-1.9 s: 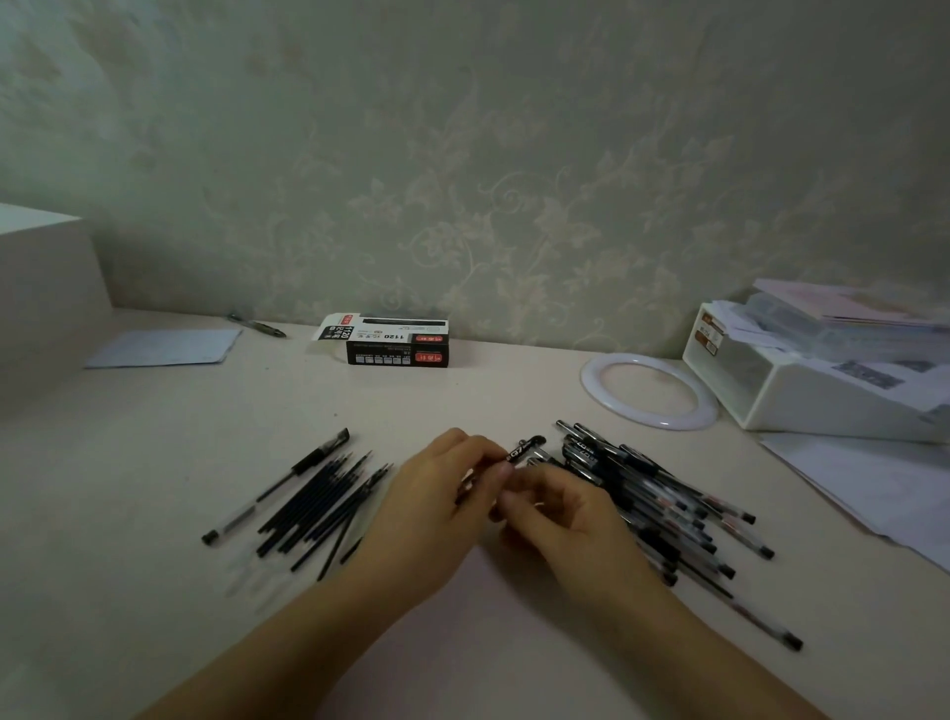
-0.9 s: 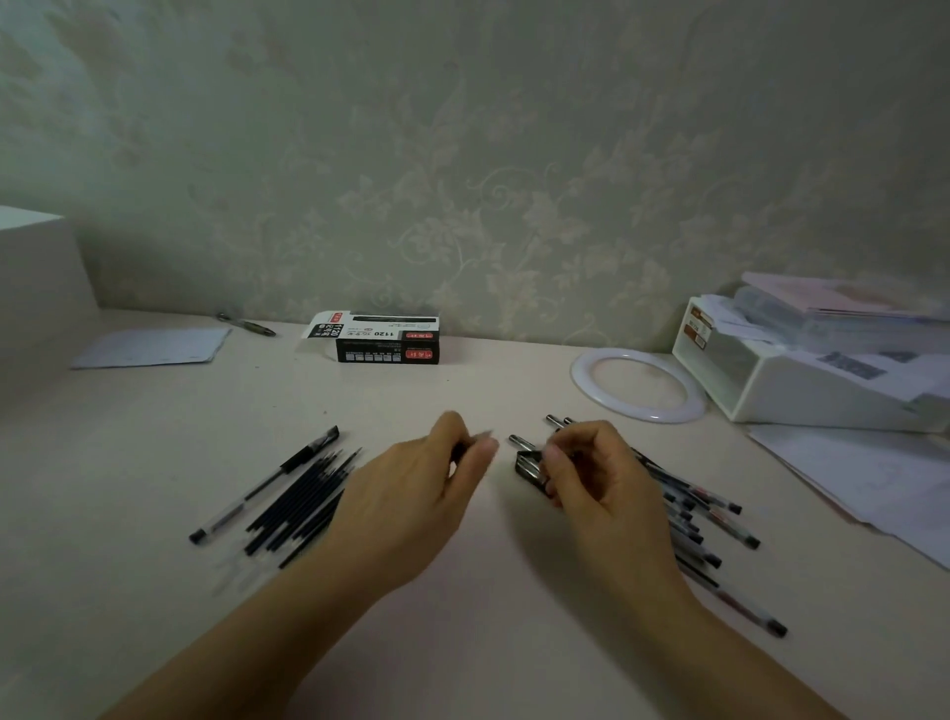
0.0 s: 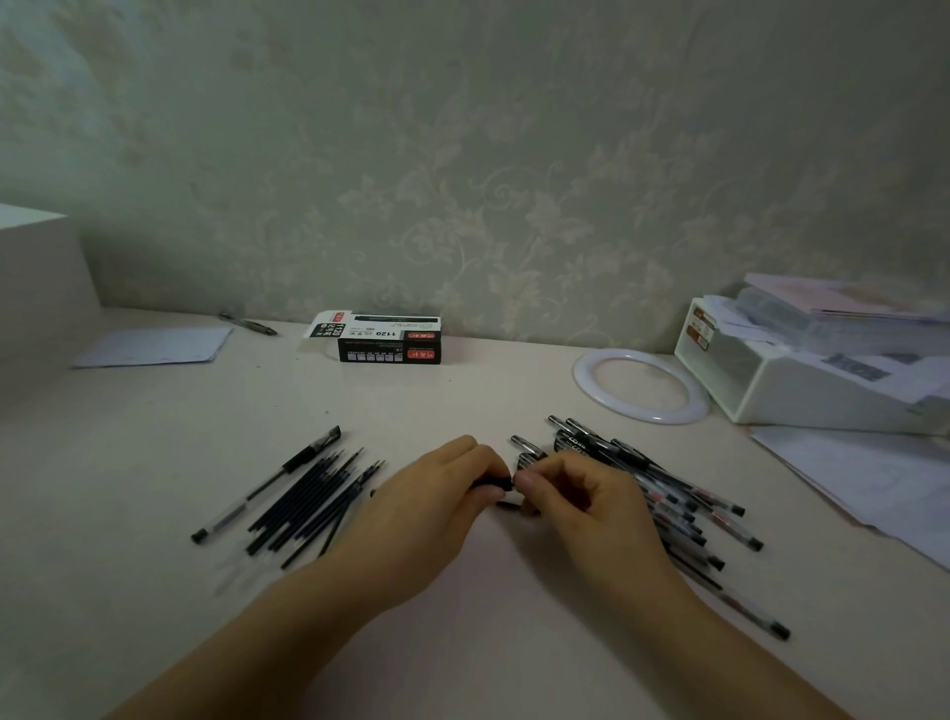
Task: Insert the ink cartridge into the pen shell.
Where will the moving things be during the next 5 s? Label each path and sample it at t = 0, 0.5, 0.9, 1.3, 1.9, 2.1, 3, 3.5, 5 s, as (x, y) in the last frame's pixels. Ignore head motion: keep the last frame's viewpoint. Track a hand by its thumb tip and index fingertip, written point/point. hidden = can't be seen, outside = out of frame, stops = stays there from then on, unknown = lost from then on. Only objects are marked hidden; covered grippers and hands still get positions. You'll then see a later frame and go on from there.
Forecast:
clear gel pen with black grip: (487, 482) (494, 483) (493, 481) (492, 480) (483, 475) (485, 476) (487, 472) (460, 469) (454, 478)
small silver pen tip cone: hidden hidden (518, 480) (516, 479) hidden hidden (511, 518) stops
thin black ink refill: hidden hidden hidden hidden (500, 469) (502, 468) (606, 451) (647, 425) hidden
thin black ink refill: hidden hidden hidden hidden hidden hidden (485, 496) (478, 504) (474, 470)
left hand: (502, 480)/(508, 485) (501, 478)/(511, 487) (498, 476)/(506, 484) (497, 477)/(508, 482) (483, 472)/(512, 462) (485, 473)/(512, 461) (489, 471)/(507, 466) (483, 473)/(482, 454) (462, 464)/(449, 461)
right hand: (514, 480)/(514, 489) (515, 476)/(513, 491) (519, 475)/(520, 480) (518, 473)/(516, 480) (504, 513)/(513, 511) (497, 518)/(504, 510) (637, 412)/(627, 399) (667, 430)/(662, 431) (556, 447)/(551, 441)

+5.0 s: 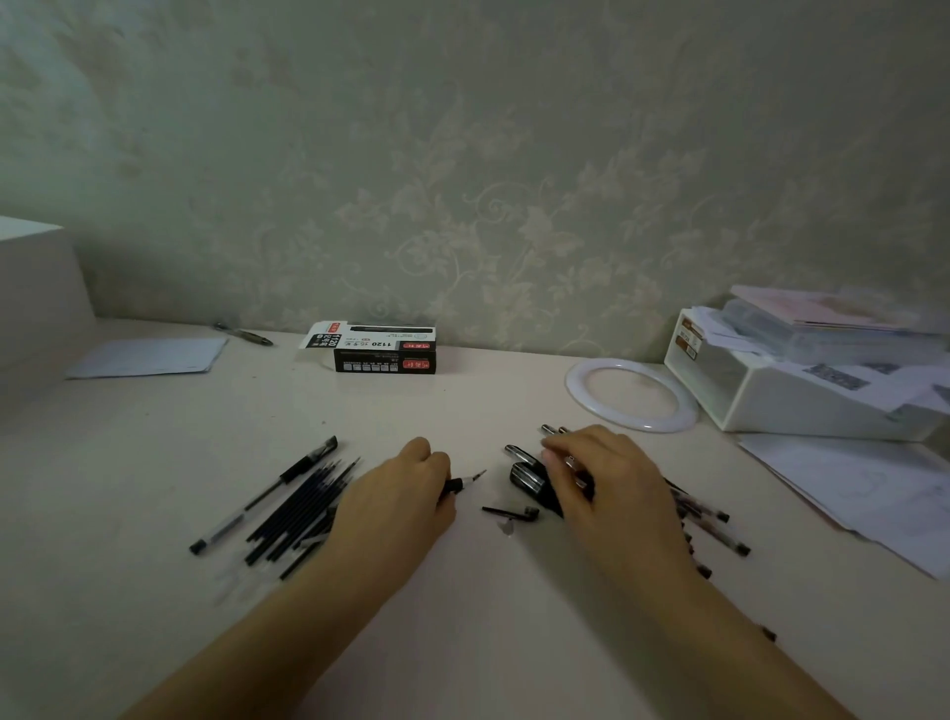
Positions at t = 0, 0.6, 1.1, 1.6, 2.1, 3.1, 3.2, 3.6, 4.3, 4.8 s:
clear gel pen with black grip: (450, 487) (473, 477) (455, 479) (461, 482) (454, 474) (462, 488) (465, 489) (468, 492) (470, 489) (451, 461)
small silver pen tip cone: (506, 527) (506, 527) (506, 527) (506, 527) (508, 512) (511, 483) (511, 485) hidden hidden (495, 453)
thin black ink refill: hidden (573, 450) (577, 458) (575, 453) (499, 463) hidden hidden hidden hidden hidden
thin black ink refill: (469, 480) (454, 522) (433, 581) stops
left hand: (457, 473)/(445, 471) (514, 483)/(507, 479) (493, 469)/(496, 476) (498, 473)/(506, 479) (493, 467)/(500, 470) (507, 488)/(509, 477) (507, 493)/(507, 487) (510, 495)/(509, 489) (508, 492)/(506, 490) (485, 463)/(480, 457)
right hand: (549, 456)/(545, 450) (571, 437)/(547, 456) (607, 431)/(579, 451) (611, 427)/(579, 446) (490, 517)/(504, 488) (518, 490)/(508, 477) (515, 485)/(510, 492) (513, 484)/(516, 503) (516, 481)/(524, 516) (459, 568)/(513, 520)

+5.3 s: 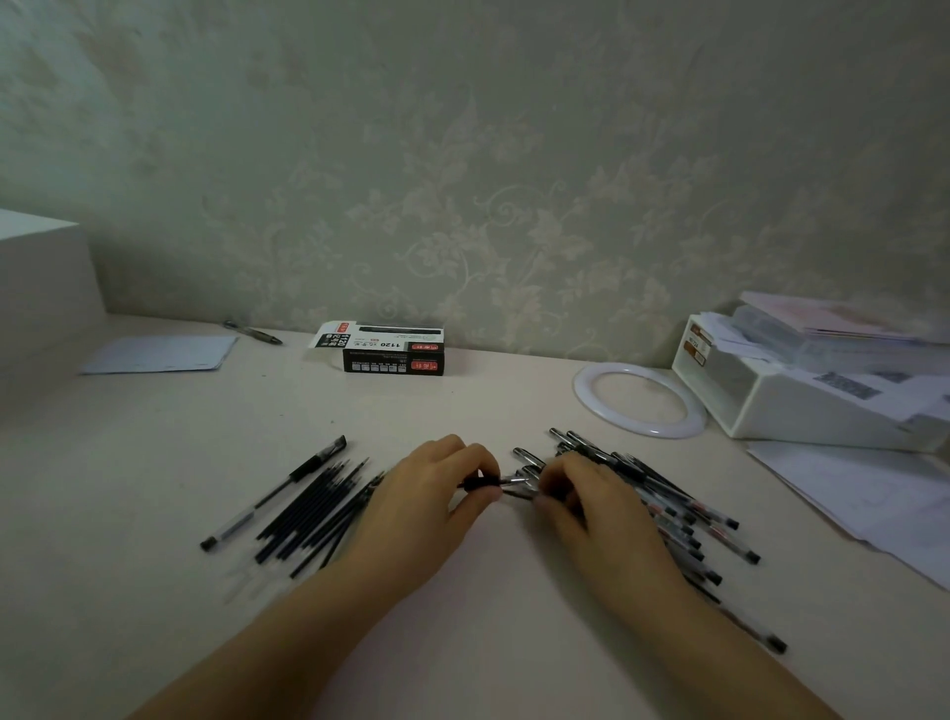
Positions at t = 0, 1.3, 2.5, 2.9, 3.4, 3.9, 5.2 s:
clear gel pen with black grip: (477, 482) (480, 480) (272, 483) stops
clear gel pen with black grip: hidden hidden hidden (547, 503) (508, 519) (499, 502) (497, 500)
clear pen cap with black clip: (521, 491) (519, 483) hidden (328, 437) stops
clear pen cap with black clip: hidden hidden hidden (525, 485) (540, 434) hidden (522, 510)
left hand: (500, 485)/(498, 483) (512, 483)/(509, 481) (381, 431)/(372, 406) (510, 513)/(512, 507) (536, 483)/(533, 493) (522, 505)/(510, 505) (514, 500)/(518, 500)
right hand: (538, 499)/(537, 498) (530, 487)/(523, 461) (501, 526)/(487, 515) (537, 496)/(557, 502) (521, 473)/(519, 502) (522, 479)/(520, 493) (518, 492)/(524, 516)

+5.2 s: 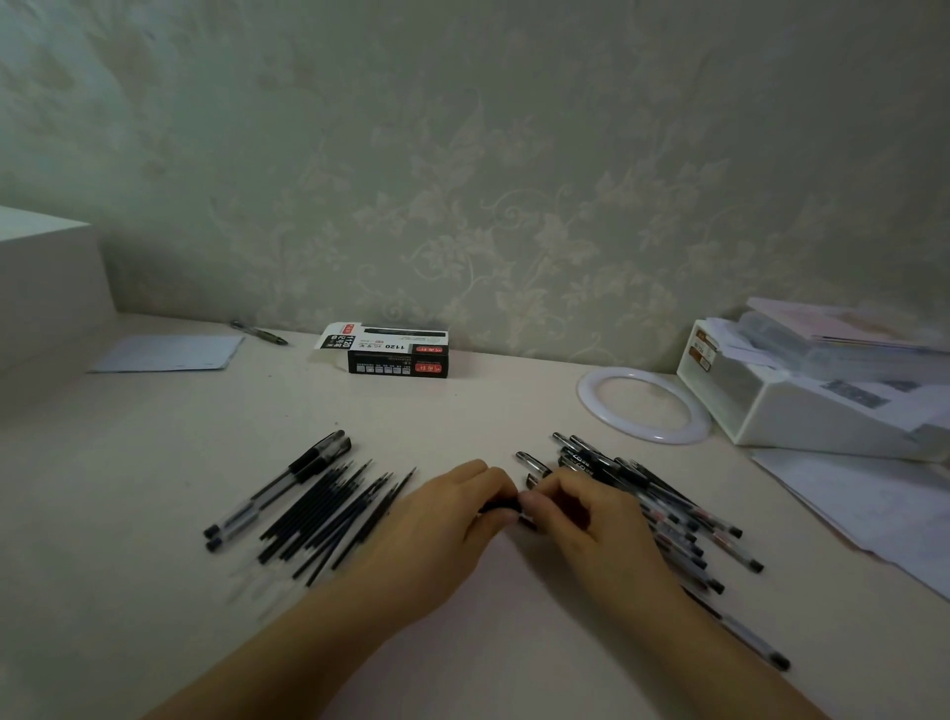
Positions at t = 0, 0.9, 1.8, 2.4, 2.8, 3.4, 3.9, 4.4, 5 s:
clear gel pen with black grip: (499, 505) (492, 498) (493, 488) (494, 476) (507, 496) (479, 485) (410, 474) (388, 482) (429, 446)
small silver pen tip cone: hidden (525, 494) (551, 469) (534, 504) (521, 528) stops
thin black ink refill: hidden hidden (518, 479) (528, 462) (557, 472) (643, 436) (664, 452) (693, 474) (693, 474)
left hand: (516, 505)/(520, 505) (512, 497)/(510, 506) (500, 485)/(521, 479) (494, 476)/(517, 466) (520, 500)/(542, 468) (496, 483)/(507, 470) (439, 485)/(412, 467) (388, 478)/(375, 490) (439, 443)/(427, 449)
right hand: (521, 497)/(526, 521) (524, 501)/(519, 490) (548, 474)/(557, 482) (521, 514)/(515, 502) (534, 479)/(520, 486) (649, 443)/(640, 447) (652, 460)/(649, 476) (579, 470)/(576, 476) (553, 475)/(548, 476)

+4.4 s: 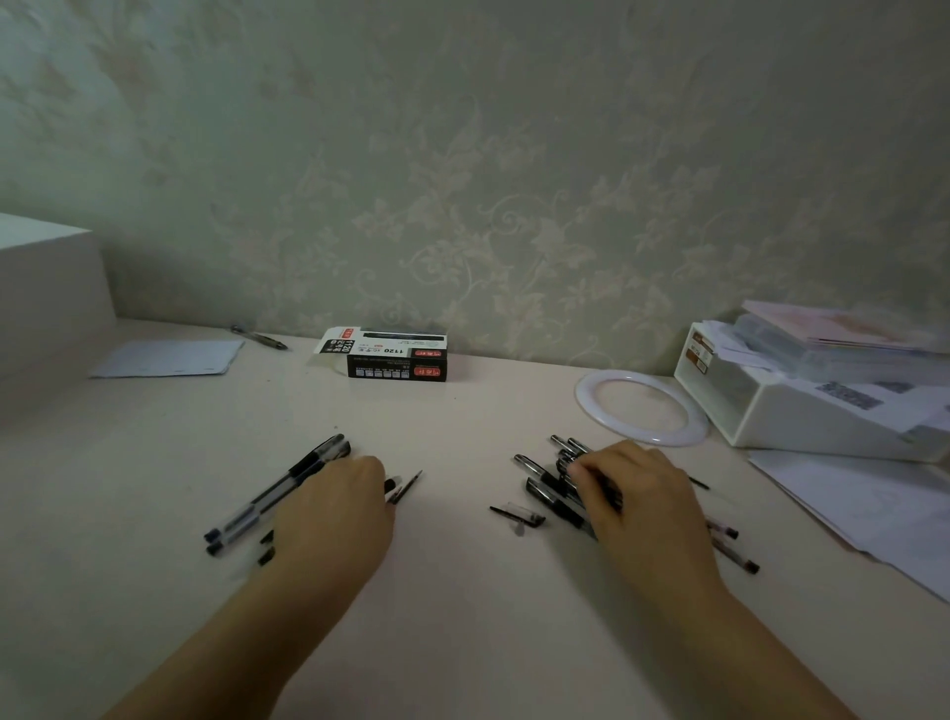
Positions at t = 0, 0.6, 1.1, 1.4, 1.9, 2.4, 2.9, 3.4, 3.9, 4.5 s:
clear gel pen with black grip: (387, 485) (428, 449) (484, 495) (487, 496) (483, 495) (487, 500) (476, 505) (478, 514) (488, 511) (492, 517)
small silver pen tip cone: (518, 530) (518, 530) (518, 530) (518, 530) (518, 530) (518, 530) (526, 509) (534, 489) (525, 506) (532, 511)
thin black ink refill: hidden (446, 437) (583, 462) (581, 462) (586, 459) (546, 473) hidden hidden hidden hidden
left hand: (387, 481)/(374, 493) (437, 446)/(425, 452) (511, 492)/(514, 489) (514, 492)/(523, 489) (510, 487)/(521, 483) (516, 495)/(526, 490) (507, 494)/(527, 483) (515, 504)/(537, 499) (523, 515)/(522, 514) (527, 522)/(527, 514)
right hand: (576, 473)/(574, 478) (550, 477)/(545, 478) (591, 446)/(577, 464) (602, 445)/(584, 464) (608, 445)/(590, 461) (542, 472)/(533, 480) (518, 527)/(525, 531) (539, 485)/(537, 483) (525, 501)/(521, 509) (532, 489)/(532, 523)

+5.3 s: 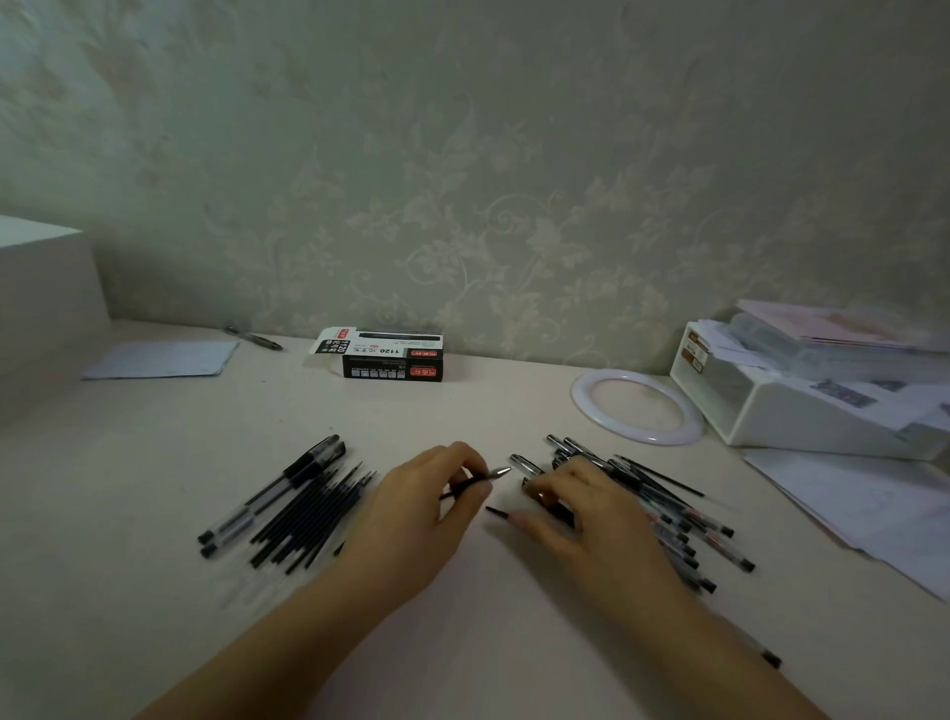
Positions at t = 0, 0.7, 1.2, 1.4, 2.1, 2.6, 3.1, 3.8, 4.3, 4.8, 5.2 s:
clear gel pen with black grip: (462, 485) (464, 505) (464, 509) (469, 509) (476, 513) (475, 507) (303, 435) (272, 488) stops
clear gel pen with black grip: hidden hidden hidden hidden hidden hidden (544, 501) (552, 489) (519, 484) (498, 507) (483, 508)
clear pen cap with black clip: (500, 514) (532, 492) (524, 485) (524, 494) (517, 507) (512, 505) (325, 423) (327, 435) (329, 443) stops
small silver pen tip cone: (500, 472) (500, 500) (506, 503) (507, 504) hidden hidden hidden hidden hidden hidden hidden
left hand: (487, 483)/(490, 481) (484, 504)/(491, 504) (490, 508)/(492, 508) (492, 509)/(495, 508) (499, 514)/(497, 516) (504, 507)/(501, 509) (293, 437)/(297, 431) (346, 431)/(338, 414) (513, 492)/(526, 481) (516, 504)/(495, 512) (521, 505)/(461, 525)
right hand: (508, 509)/(518, 492) (548, 496)/(528, 494) (538, 491)/(524, 487) (536, 497)/(523, 491) (527, 514)/(514, 506) (522, 510)/(510, 500) (558, 499)/(564, 503) (553, 493)/(566, 502) (516, 481)/(517, 499) (515, 488)/(520, 506) (525, 486)/(530, 506)

